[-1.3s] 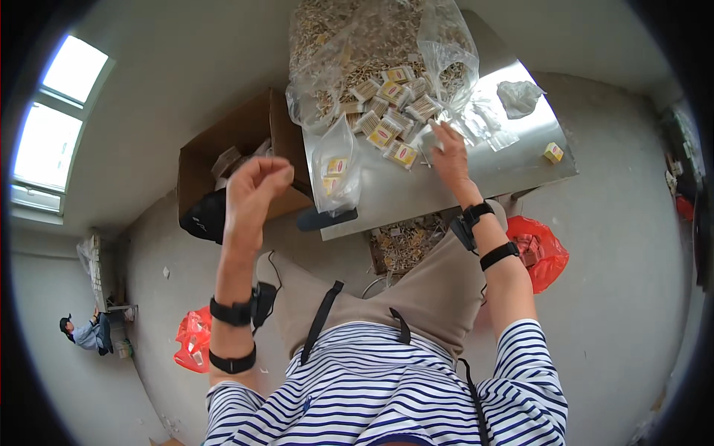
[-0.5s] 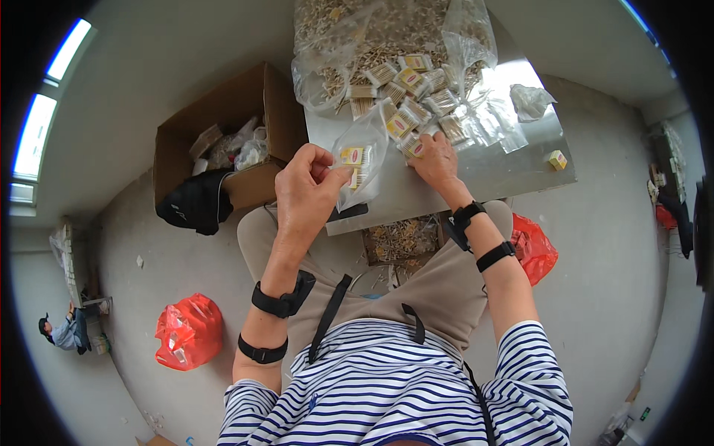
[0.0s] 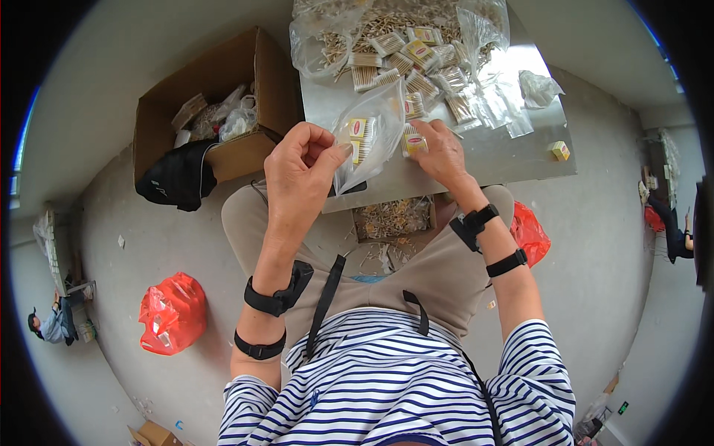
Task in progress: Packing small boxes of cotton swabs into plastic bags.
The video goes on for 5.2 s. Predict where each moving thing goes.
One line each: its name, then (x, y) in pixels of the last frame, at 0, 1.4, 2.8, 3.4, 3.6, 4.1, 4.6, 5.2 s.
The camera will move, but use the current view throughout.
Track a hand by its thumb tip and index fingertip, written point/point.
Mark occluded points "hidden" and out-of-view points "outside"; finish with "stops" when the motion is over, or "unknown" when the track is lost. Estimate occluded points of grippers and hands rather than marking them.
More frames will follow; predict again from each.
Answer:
yellow-label cotton swab pack: (414, 142) (418, 168) (426, 141) (434, 132) (419, 148) (422, 146) (425, 140) (427, 146)
left hand: (344, 148)/(333, 149) (416, 182)/(413, 147) (328, 153)/(316, 150) (423, 253)/(435, 223) (417, 201)/(412, 171) (418, 158)/(415, 145) (416, 159)/(407, 141) (419, 151)/(419, 134)
right hand: (414, 153)/(417, 122) (422, 187)/(426, 153) (416, 164)/(429, 134) (414, 154)/(436, 124) (418, 159)/(432, 136) (420, 157)/(433, 137) (428, 159)/(441, 134) (439, 155)/(446, 147)

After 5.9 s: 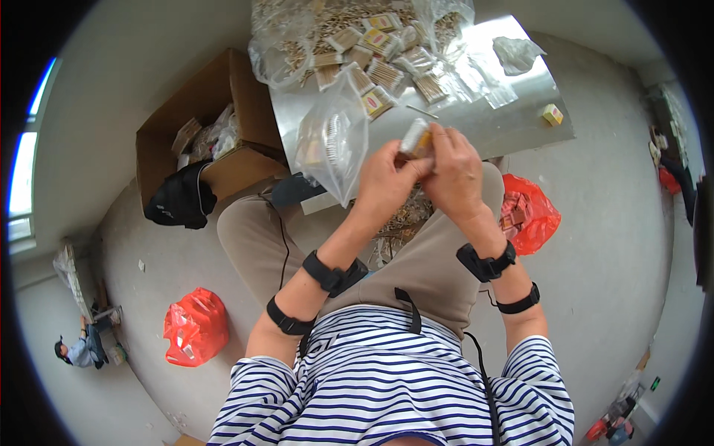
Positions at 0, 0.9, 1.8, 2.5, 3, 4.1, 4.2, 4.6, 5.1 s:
clear zip plastic bag: (332, 139) (331, 153) (329, 139) (330, 129) (298, 152) (373, 130) (374, 130) (369, 131) (357, 131)
yellow-label cotton swab pack: (417, 139) (344, 134) (329, 86) (336, 128) hidden (322, 123) (323, 123) (317, 123) (315, 123)
left hand: (427, 162)/(421, 154) (299, 138)/(292, 138) (361, 140)/(334, 129) (285, 116)/(283, 124) (319, 105)/(310, 114) (315, 142)/(308, 129) (317, 143)/(308, 129) (317, 144)/(308, 129) (290, 217)/(290, 197)
right hand: (419, 161)/(433, 125) (365, 136)/(360, 126) (332, 78)/(325, 85) (344, 148)/(330, 113) (377, 127)/(368, 122) (345, 124)/(323, 115) (343, 125)/(322, 116) (334, 137)/(312, 126) (334, 131)/(319, 123)

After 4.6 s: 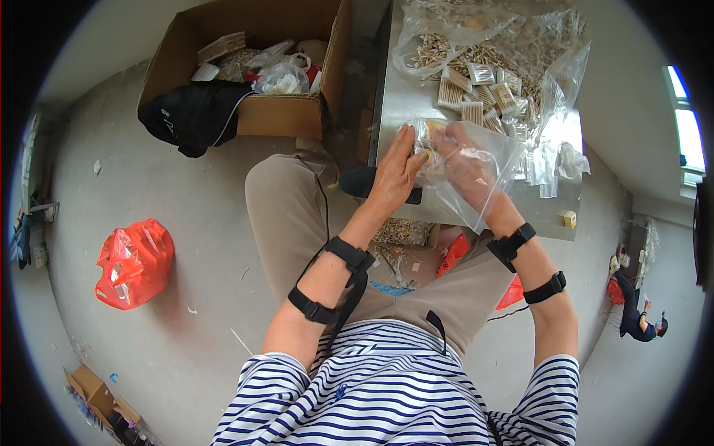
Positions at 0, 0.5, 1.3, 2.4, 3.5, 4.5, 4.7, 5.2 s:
clear zip plastic bag: (463, 167) (451, 161) (446, 157) (472, 161) (485, 157) (489, 159) stops
yellow-label cotton swab pack: (434, 135) (429, 132) (426, 128) (455, 137) hidden hidden hidden hidden
yellow-label cotton swab pack: hidden hidden hidden (496, 152) (486, 165) (489, 173) (495, 177) (517, 185)
left hand: (425, 154)/(412, 129) (331, 200)/(334, 176) (212, 294)/(214, 289) (437, 183)/(409, 136) (469, 175)/(463, 157) (476, 179)/(469, 160) (479, 179)/(470, 159) (483, 179)/(475, 163)
right hand: (441, 157)/(429, 134) (441, 151)/(434, 135) (434, 147)/(433, 133) (535, 167)/(530, 151) (478, 190)/(489, 165) (485, 191)/(499, 178) (504, 193)/(507, 182) (528, 202)/(527, 188)

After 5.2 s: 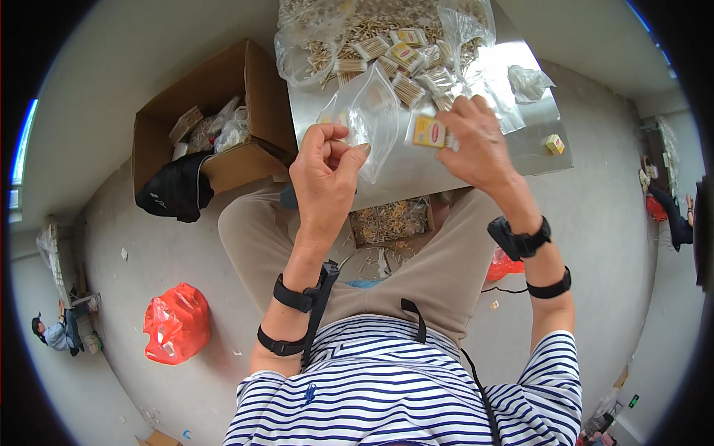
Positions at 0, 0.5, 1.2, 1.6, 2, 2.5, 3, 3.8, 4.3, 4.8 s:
clear zip plastic bag: (363, 123) (318, 122) (309, 142) (318, 142) (327, 144) (331, 143) (334, 137) (353, 127) (350, 130) (348, 130)
yellow-label cotton swab pack: (432, 133) (364, 128) (342, 136) (335, 137) (342, 148) (333, 153) (332, 154) hidden hidden hidden
yellow-label cotton swab pack: (379, 87) (379, 87) (379, 87) (379, 87) (379, 87) (379, 87) (379, 87) (382, 90) (437, 126) (437, 125)
left hand: (360, 147)/(346, 137) (347, 140)/(339, 124) (370, 140)/(357, 123) (379, 158)/(354, 140) (369, 142)/(352, 133) (383, 147)/(368, 138) (377, 156)/(363, 142) (353, 177)/(341, 162) (354, 175)/(344, 162) (358, 173)/(345, 159)
right hand: (453, 144)/(446, 129) (386, 130)/(377, 124) (375, 139)/(357, 121) (356, 135)/(351, 120) (380, 151)/(349, 138) (366, 158)/(344, 149) (363, 154)/(349, 148) (385, 108)/(393, 93) (443, 142)/(443, 109) (464, 125)/(438, 100)

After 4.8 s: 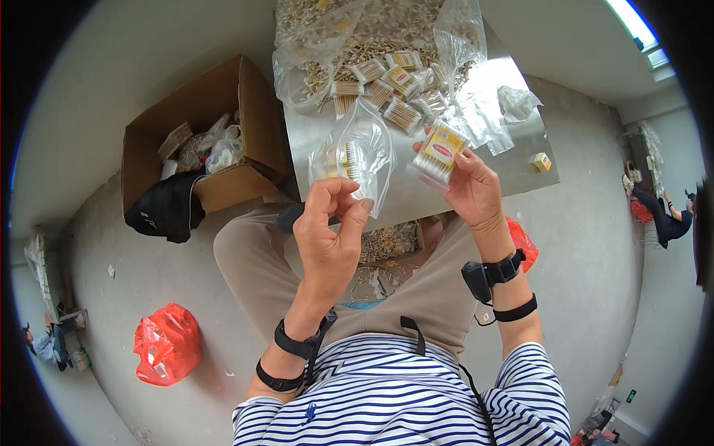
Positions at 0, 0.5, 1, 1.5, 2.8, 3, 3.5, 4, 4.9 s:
clear zip plastic bag: (355, 159) (340, 165) (336, 165) (311, 175) (336, 160) (334, 161) (351, 158) (345, 150) (346, 158)
yellow-label cotton swab pack: (438, 154) (425, 161) (428, 160) (345, 156) (322, 150) (320, 151) (318, 149) hidden hidden
yellow-label cotton swab pack: (403, 115) (403, 115) (403, 115) hidden hidden hidden hidden (399, 116) (431, 155)
left hand: (364, 203)/(352, 189) (369, 200)/(356, 186) (371, 199)/(358, 185) (375, 194)/(359, 171) (387, 195)/(378, 175) (387, 196)/(378, 175) (317, 205)/(293, 189) (366, 184)/(334, 168) (372, 221)/(345, 195)
right hand: (464, 153)/(437, 127) (429, 173)/(424, 136) (415, 180)/(446, 128) (376, 177)/(358, 142) (358, 158)/(347, 146) (355, 161)/(345, 149) (364, 150)/(338, 140) (403, 132)/(412, 113) (440, 165)/(420, 141)

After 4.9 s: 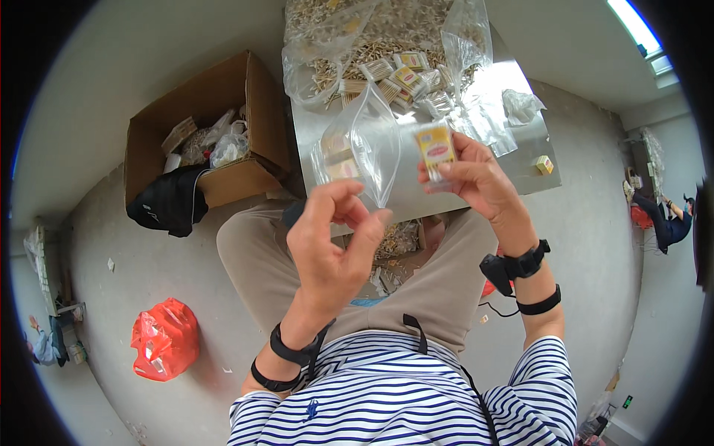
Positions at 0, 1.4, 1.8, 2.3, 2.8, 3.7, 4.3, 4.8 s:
yellow-label cotton swab pack: (436, 153) (452, 250) (444, 242) (462, 234) (457, 265) (450, 278) (446, 270) (442, 274)
left hand: (380, 214)/(354, 187) (444, 230)/(434, 232) (437, 222)/(427, 230) (440, 243)/(441, 207) (458, 281)/(470, 245) (445, 287)/(453, 251) (445, 274)/(451, 244) (440, 262)/(448, 257)
right hand: (446, 161)/(426, 138) (495, 231)/(490, 232) (486, 228)/(477, 242) (491, 206)/(464, 213) (460, 221)/(439, 238) (450, 281)/(480, 273) (462, 279)/(482, 263) (460, 273)/(476, 263)

